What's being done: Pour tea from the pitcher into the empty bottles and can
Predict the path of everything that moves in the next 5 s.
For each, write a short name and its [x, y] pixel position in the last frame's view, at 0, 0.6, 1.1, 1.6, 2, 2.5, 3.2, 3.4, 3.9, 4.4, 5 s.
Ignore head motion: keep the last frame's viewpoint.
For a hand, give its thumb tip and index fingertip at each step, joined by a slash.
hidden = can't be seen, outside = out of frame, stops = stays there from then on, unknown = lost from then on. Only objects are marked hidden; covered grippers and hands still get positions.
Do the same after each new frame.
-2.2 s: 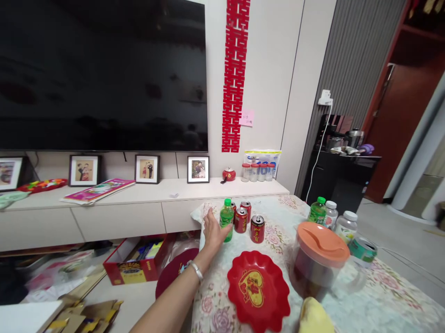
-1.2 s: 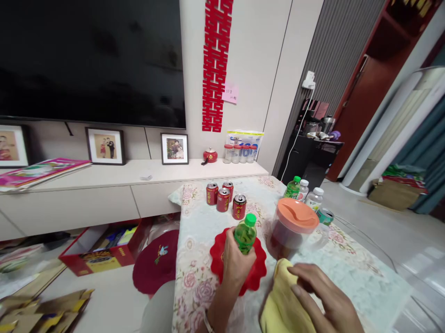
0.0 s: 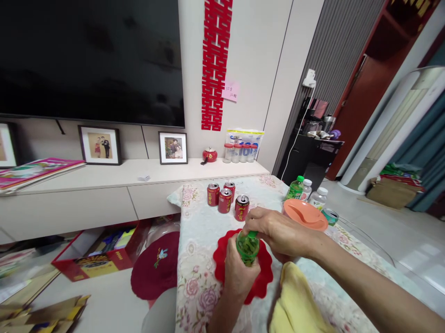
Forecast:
green bottle cap: [252, 225] [250, 227] [251, 225] [251, 223] [280, 252] [279, 267] [312, 277] stops
clear pitcher with orange lid: [302, 226] [302, 226] [302, 226] [302, 226] [302, 226] [302, 226] [302, 226] [302, 226] [297, 228] [308, 232] [294, 233]
right hand: [260, 233]/[250, 243] [246, 234]/[250, 234] [259, 235]/[250, 244] [255, 225]/[245, 227] [277, 257]/[272, 248] [279, 270]/[274, 256] [317, 275]/[317, 266] [334, 248]/[331, 247] [325, 228]/[333, 248] [342, 218]/[355, 241] [325, 205]/[334, 223]

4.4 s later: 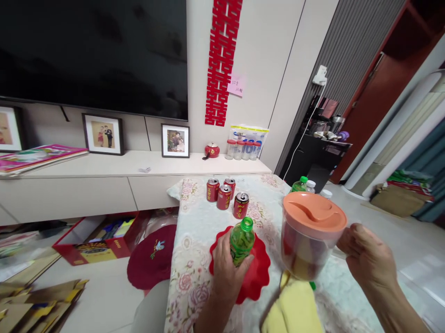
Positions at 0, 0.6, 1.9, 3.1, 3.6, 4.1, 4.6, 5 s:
clear pitcher with orange lid: [310, 236] [292, 236] [289, 235] [285, 226] stops
right hand: [348, 222]/[361, 248] [331, 208]/[339, 228] [315, 202]/[325, 217] [306, 195]/[317, 207] [305, 195]/[309, 203] stops

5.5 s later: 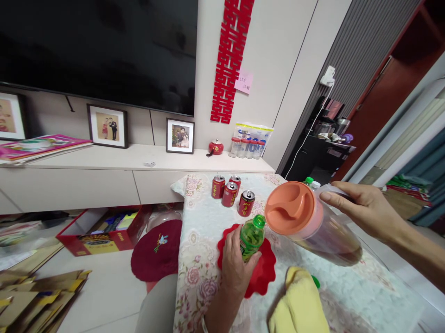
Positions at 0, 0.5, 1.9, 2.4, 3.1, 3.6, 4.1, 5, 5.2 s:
clear pitcher with orange lid: [313, 224] [312, 224] [312, 223] [306, 225] [301, 228] [307, 226] [312, 224] [309, 222] [310, 221]
right hand: [319, 194]/[327, 207] [317, 194]/[323, 205] [318, 194]/[322, 204] [314, 196]/[317, 204] [319, 199]/[331, 215] [325, 194]/[334, 209] [319, 191]/[326, 201] [315, 190]/[319, 199] [315, 189]/[322, 199]

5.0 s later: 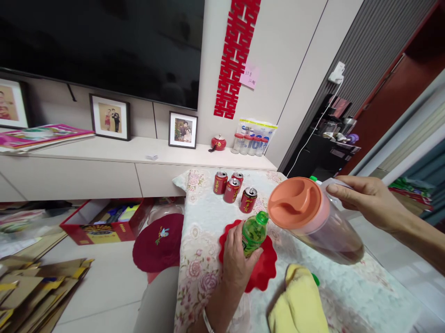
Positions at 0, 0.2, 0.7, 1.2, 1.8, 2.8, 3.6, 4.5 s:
clear pitcher with orange lid: [315, 220] [316, 219] [318, 218] [322, 216] [324, 215] stops
right hand: [324, 189]/[326, 198] [324, 188]/[329, 198] [324, 184]/[333, 196] [329, 182]/[346, 196] [332, 180]/[344, 193] [335, 181]/[346, 193] [334, 183]/[343, 194] [334, 181]/[342, 192]

